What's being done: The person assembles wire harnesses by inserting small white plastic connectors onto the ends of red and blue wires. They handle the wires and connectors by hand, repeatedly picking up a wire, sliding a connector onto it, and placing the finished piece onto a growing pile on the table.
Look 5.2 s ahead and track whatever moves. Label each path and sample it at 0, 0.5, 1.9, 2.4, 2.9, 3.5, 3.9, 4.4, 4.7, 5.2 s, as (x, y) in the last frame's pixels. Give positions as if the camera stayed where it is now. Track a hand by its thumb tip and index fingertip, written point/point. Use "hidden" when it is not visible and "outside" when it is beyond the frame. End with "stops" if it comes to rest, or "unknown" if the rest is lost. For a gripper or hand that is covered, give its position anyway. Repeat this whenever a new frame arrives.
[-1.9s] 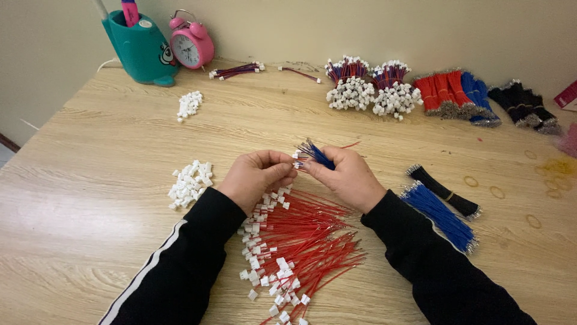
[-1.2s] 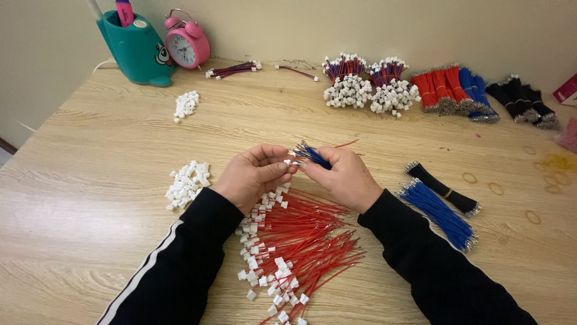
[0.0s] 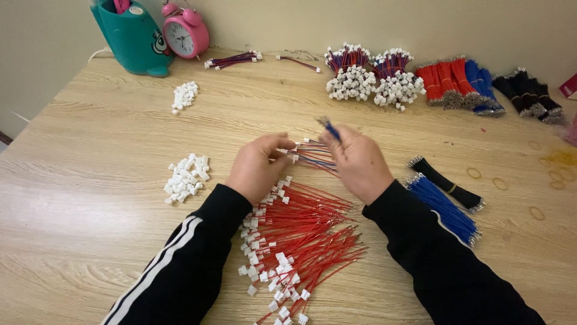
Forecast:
bunch of blue wires: (334, 133) (313, 156) (322, 152) (323, 152) (321, 151) (320, 151) (321, 150) (318, 153) (319, 147) (305, 177)
red wire with white connector: hidden (304, 187) (299, 160) (300, 159) (299, 157) (299, 157) (299, 156) (300, 155) (304, 154) (311, 158)
left hand: (288, 161)/(295, 145) (290, 183)/(291, 175) (284, 158)/(289, 150) (287, 160)/(291, 148) (289, 159)/(292, 147) (290, 157)/(292, 146) (288, 156)/(290, 145) (294, 157)/(294, 145) (297, 152)/(295, 142) (284, 162)/(288, 151)
right hand: (324, 138)/(325, 154) (303, 159)/(304, 170) (305, 160)/(307, 159) (308, 165)/(311, 160) (305, 161)/(307, 158) (305, 161)/(306, 156) (304, 160)/(305, 156) (301, 159)/(306, 159) (308, 152)/(310, 157) (303, 187)/(311, 183)

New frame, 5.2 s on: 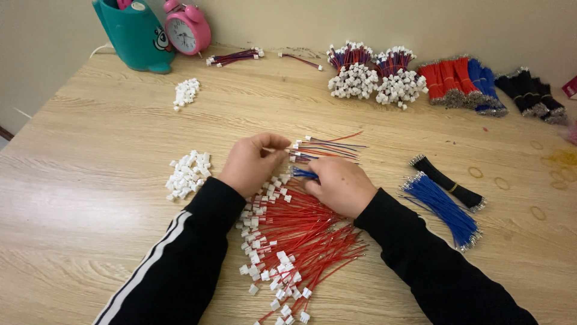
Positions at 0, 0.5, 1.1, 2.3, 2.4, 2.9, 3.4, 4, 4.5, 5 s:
bunch of blue wires: (307, 174) (316, 157) (315, 154) (322, 149) stops
left hand: (286, 159)/(290, 148) (288, 164)/(291, 156) (295, 155)/(296, 152) stops
right hand: (305, 184)/(313, 180) (303, 165)/(304, 164) (303, 155)/(301, 159) (305, 154)/(307, 151) (307, 151)/(308, 151) (306, 152)/(308, 149) (307, 153)/(307, 152) (307, 149)/(307, 149) (308, 154)/(311, 153) (309, 158)/(311, 156)

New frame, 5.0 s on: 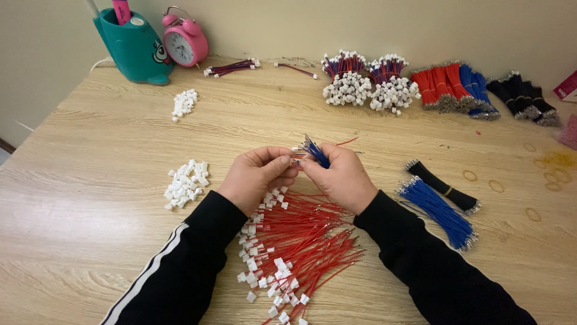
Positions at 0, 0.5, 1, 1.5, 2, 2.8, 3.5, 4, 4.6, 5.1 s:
bunch of blue wires: (318, 154) (314, 154) (312, 152) (307, 166) (310, 165) (312, 163) (311, 163) (310, 164) (327, 139) (301, 167)
red wire with white connector: hidden hidden hidden (303, 197) (293, 171) (293, 166) (293, 165) (295, 167) (308, 165) hidden
left hand: (288, 160)/(292, 156) (294, 157)/(297, 149) (284, 168)/(286, 160) (285, 192)/(285, 188) (285, 174)/(289, 168) (283, 164)/(288, 161) (285, 164)/(289, 161) (289, 166)/(292, 162) (283, 162)/(285, 157) (283, 189)/(283, 183)
right hand: (303, 165)/(305, 163) (301, 159)/(305, 169) (301, 158)/(306, 164) (299, 172)/(302, 179) (295, 171)/(295, 173) (299, 170)/(301, 172) (294, 166)/(297, 174) (297, 169)/(300, 175) (316, 142)/(318, 155) (298, 169)/(298, 176)

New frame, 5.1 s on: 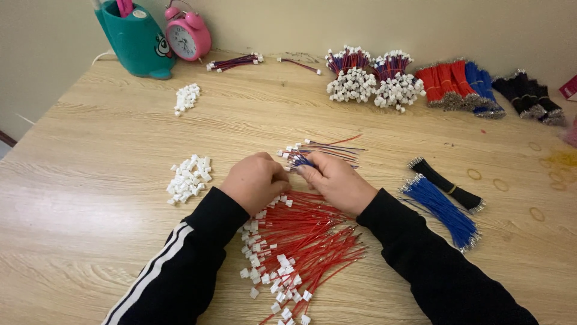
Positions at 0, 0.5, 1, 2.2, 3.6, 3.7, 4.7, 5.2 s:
bunch of blue wires: (305, 162) (316, 159) (316, 158) (312, 160) (307, 161) (306, 162) (312, 160) (316, 160)
red wire with white connector: (304, 192) (295, 167) (295, 164) (294, 163) hidden hidden hidden hidden
red wire with white connector: hidden hidden hidden hidden (301, 194) (298, 191) (296, 168) (295, 166)
left hand: (287, 185)/(286, 179) (286, 173)/(290, 165) (288, 167)/(290, 159) (285, 165)/(287, 159) (282, 189)/(279, 184) (280, 184)/(279, 180) (290, 172)/(291, 167) (286, 167)/(288, 165)

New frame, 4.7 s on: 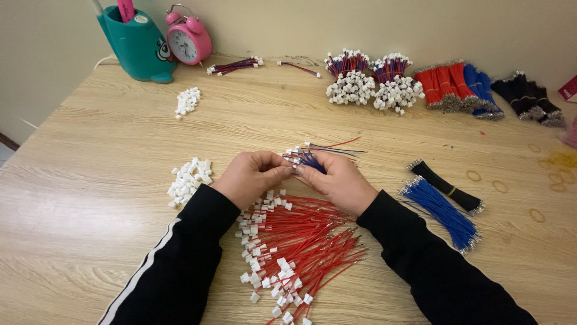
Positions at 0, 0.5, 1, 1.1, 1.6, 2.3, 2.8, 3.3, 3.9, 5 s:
bunch of blue wires: (312, 162) (315, 163) (316, 162) (315, 162) (316, 162) (311, 165) (324, 144) (309, 171) (312, 164) (315, 161)
red wire with white connector: (296, 171) (295, 168) (293, 168) (294, 168) (294, 167) (295, 168) (308, 164) hidden hidden hidden
red wire with white connector: hidden hidden hidden hidden hidden hidden hidden (306, 199) (294, 171) (295, 167)
left hand: (290, 174)/(291, 170) (286, 169)/(288, 167) (284, 166)/(288, 166) (284, 166)/(287, 166) (286, 165)/(288, 165) (289, 166)/(291, 165) (282, 161)/(286, 157) (291, 194)/(287, 189) (283, 172)/(286, 163) (287, 167)/(288, 159)
right hand: (295, 165)/(294, 168) (302, 168)/(302, 168) (301, 171)/(302, 169) (302, 173)/(302, 170) (301, 171)/(302, 167) (297, 170)/(301, 169) (319, 148)/(319, 153) (300, 172)/(300, 173) (299, 168)/(299, 173) (301, 172)/(303, 168)

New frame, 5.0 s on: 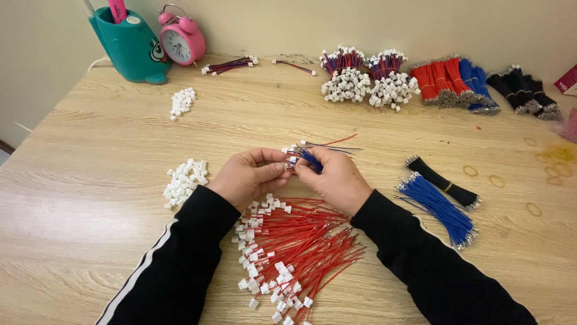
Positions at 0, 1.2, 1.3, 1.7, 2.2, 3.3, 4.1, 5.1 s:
bunch of blue wires: (311, 160) (311, 149) (318, 146) (353, 138) (367, 130) (301, 168) (306, 166) (314, 159)
red wire with white connector: (291, 166) (301, 175) (304, 175) hidden hidden hidden hidden hidden
pile of red-and-blue wire harnesses: (316, 148) (316, 148) (316, 148) (312, 164) (320, 159) (307, 147) stops
red wire with white connector: hidden hidden hidden hidden hidden (293, 189) (294, 178) (292, 169)
left hand: (283, 167)/(284, 159) (285, 179)/(288, 170) (284, 177)/(288, 170) (286, 176)/(287, 171) (293, 170)/(295, 167) (275, 190)/(278, 181) (286, 168)/(287, 169) (281, 168)/(285, 158)
right hand: (297, 171)/(299, 167) (302, 153)/(296, 157) (307, 150)/(301, 153) (358, 113)/(347, 113) (381, 98)/(359, 103) (299, 173)/(296, 179) (300, 171)/(299, 172) (298, 170)/(299, 167)

